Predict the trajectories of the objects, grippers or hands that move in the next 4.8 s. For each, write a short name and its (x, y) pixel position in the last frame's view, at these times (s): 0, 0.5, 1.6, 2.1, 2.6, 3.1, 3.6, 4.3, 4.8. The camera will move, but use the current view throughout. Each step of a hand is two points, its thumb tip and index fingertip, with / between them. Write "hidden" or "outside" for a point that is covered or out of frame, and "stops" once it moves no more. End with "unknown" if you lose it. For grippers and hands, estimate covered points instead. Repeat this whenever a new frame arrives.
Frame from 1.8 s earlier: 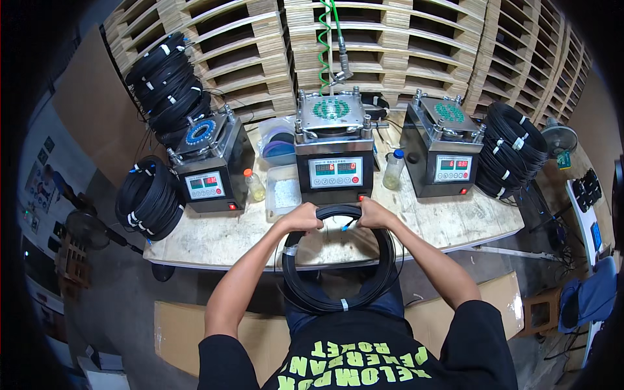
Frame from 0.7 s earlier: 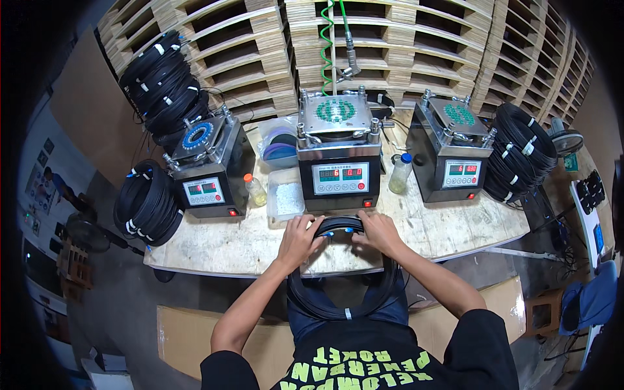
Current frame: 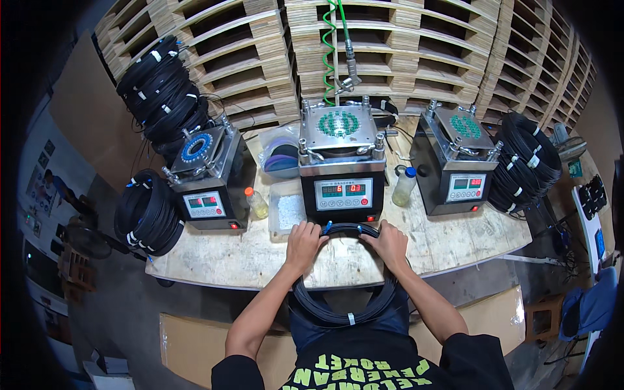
square metal fixture plate with green sockets: (338, 126) (338, 126) (336, 104) (320, 100) (305, 99) (293, 98) (297, 99) stops
metal air gun on green hose: (353, 76) (353, 76) (353, 76) (353, 76) (353, 76) (349, 64) (351, 72) (382, 114) (383, 113)
left hand: (326, 239)/(318, 234) (319, 244)/(318, 235) (314, 115)/(307, 105) (305, 125)/(303, 125) (300, 127)/(292, 136) (292, 129)/(289, 139) (293, 130)/(297, 135) (291, 122)/(288, 119) (288, 123)/(285, 119)
right hand: (364, 238)/(382, 229) (375, 239)/(385, 229) (364, 92)/(367, 97) (337, 76)/(338, 88) (310, 67)/(312, 68) (347, 67)/(352, 58) (342, 79)/(349, 76) (367, 121)/(362, 113) (367, 119)/(365, 115)

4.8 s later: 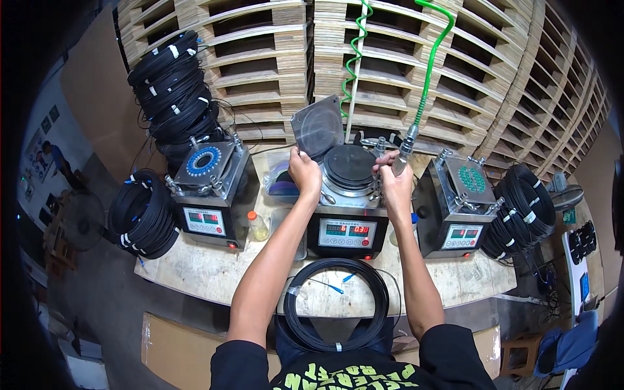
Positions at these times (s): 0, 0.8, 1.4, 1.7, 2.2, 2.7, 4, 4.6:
metal air gun on green hose: (400, 164) (383, 169) (373, 162) (381, 133) (410, 146) (413, 175) (444, 193) (429, 179)
round black polishing pad: (349, 165) (349, 165) (349, 165) (349, 165) (349, 165) (349, 165) (355, 166) (334, 155)
left hand: (302, 152)/(298, 147) (305, 155)/(298, 147) (306, 156)/(300, 146) (306, 156)/(303, 147) (305, 156)/(300, 147) (305, 156)/(300, 147) (360, 180)/(365, 157) (339, 159)/(354, 134)
right hand: (383, 166)/(381, 162) (366, 172)/(367, 169) (356, 164)/(357, 156) (366, 132)/(367, 125) (395, 149)/(393, 145) (393, 178)/(392, 173) (420, 194)/(421, 191) (401, 181)/(400, 179)

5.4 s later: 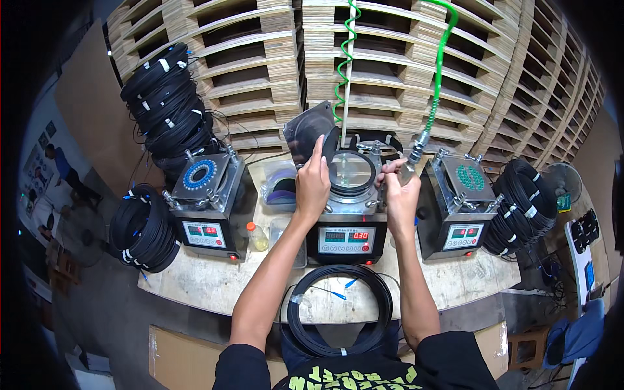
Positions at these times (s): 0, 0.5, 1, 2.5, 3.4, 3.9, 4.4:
metal air gun on green hose: (407, 173) (405, 179) (423, 162) (424, 169) (371, 110) (367, 116) (367, 116)
round black polishing pad: (330, 146) (326, 146) (335, 163) (350, 171) stops
left hand: (325, 159)/(322, 135) (320, 158)/(315, 136) (336, 168)/(350, 150) (363, 186)/(367, 168) (296, 178)/(299, 161) (295, 176)/(297, 158) (294, 172)/(297, 155)
right hand: (387, 171)/(389, 169) (383, 180)/(382, 175) (402, 164)/(399, 156) (406, 171)/(401, 164) (364, 110)/(370, 108) (396, 152)/(401, 138) (395, 233)/(412, 222)

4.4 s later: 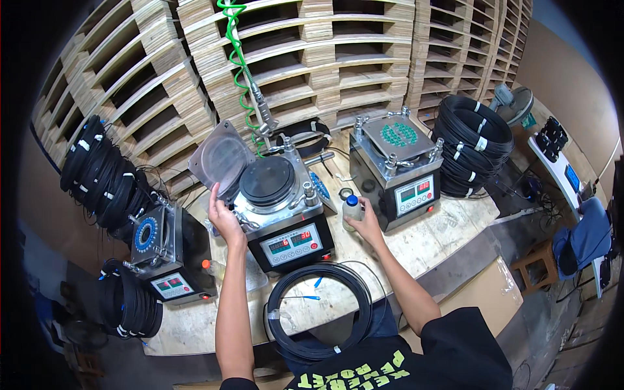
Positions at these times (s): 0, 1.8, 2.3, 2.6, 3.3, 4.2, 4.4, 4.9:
square metal fixture plate with green sockets: (221, 158) (215, 162) (219, 158) (218, 160) (221, 159) (221, 158) (221, 165) (244, 156)
clear bottle with blue cap: (352, 213) (273, 165) (250, 169) (274, 165) (347, 198) (345, 222) stops
left hand: (220, 201)/(217, 183) (226, 202)/(224, 187) (227, 201)/(226, 186) (224, 202)/(222, 186) (217, 201)/(215, 184) (221, 196)/(211, 192) (230, 192)/(229, 187) (233, 188)/(232, 175)
right hand: (344, 218)/(357, 200) (295, 170)/(283, 153) (271, 177)/(259, 160) (295, 172)/(283, 155) (339, 200)/(344, 180) (236, 140)/(231, 138) (196, 145)/(202, 144) (257, 131)/(261, 132)

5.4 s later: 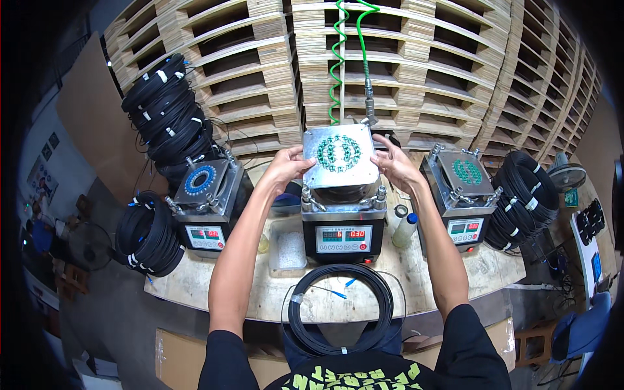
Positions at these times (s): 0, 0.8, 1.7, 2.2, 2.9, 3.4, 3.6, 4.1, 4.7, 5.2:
black cable coil with blue connectors: (340, 309) (340, 309) (340, 309) (342, 309) (342, 308) (343, 309) (342, 309) (260, 281) (185, 214) (200, 214)
square metal fixture plate with green sockets: (338, 155) (342, 170) stops
left hand: (317, 160)/(309, 147) (320, 175)/(316, 161) (296, 202)/(294, 190) (318, 284)/(311, 273) (309, 289)/(305, 273) (311, 291)/(311, 280) (309, 294)/(306, 278) (220, 272)/(209, 253) (168, 196)/(163, 188) (186, 194)/(187, 187)
right hand: (371, 158)/(373, 136) (371, 173)/(370, 158) (398, 216)/(394, 212) (369, 283)/(378, 266) (370, 287)/(374, 264) (374, 288)/(375, 267) (372, 289)/(372, 268) (310, 255)/(308, 225) (204, 186)/(222, 171) (227, 185)/(244, 186)

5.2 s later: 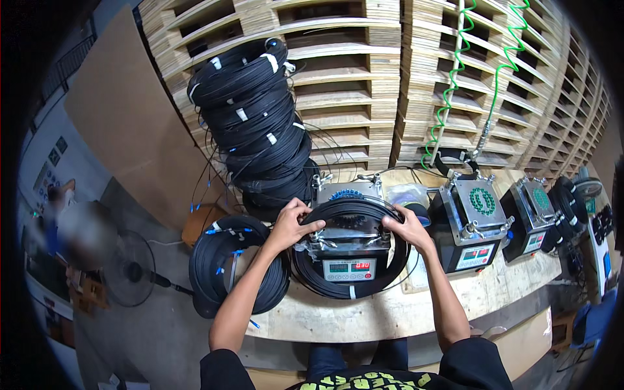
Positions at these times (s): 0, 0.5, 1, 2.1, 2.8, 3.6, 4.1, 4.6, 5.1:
black cable coil with blue connectors: (349, 248) (349, 254) (351, 252) (346, 236) stops
left hand: (323, 224)/(311, 213) (285, 184)/(292, 176) (307, 186)/(309, 164) (327, 188)/(327, 184) (325, 189)/(326, 186) (323, 190)/(324, 186) (326, 190)/(326, 186) (336, 188)/(334, 184) (338, 192)/(333, 191)
right hand: (385, 215)/(385, 212) (371, 185)/(374, 192) (375, 186)/(372, 188) (362, 192)/(360, 187) (360, 189)/(361, 188) (360, 189)/(356, 188) (356, 194)/(353, 193) (371, 194)/(367, 188) (376, 196)/(370, 194)

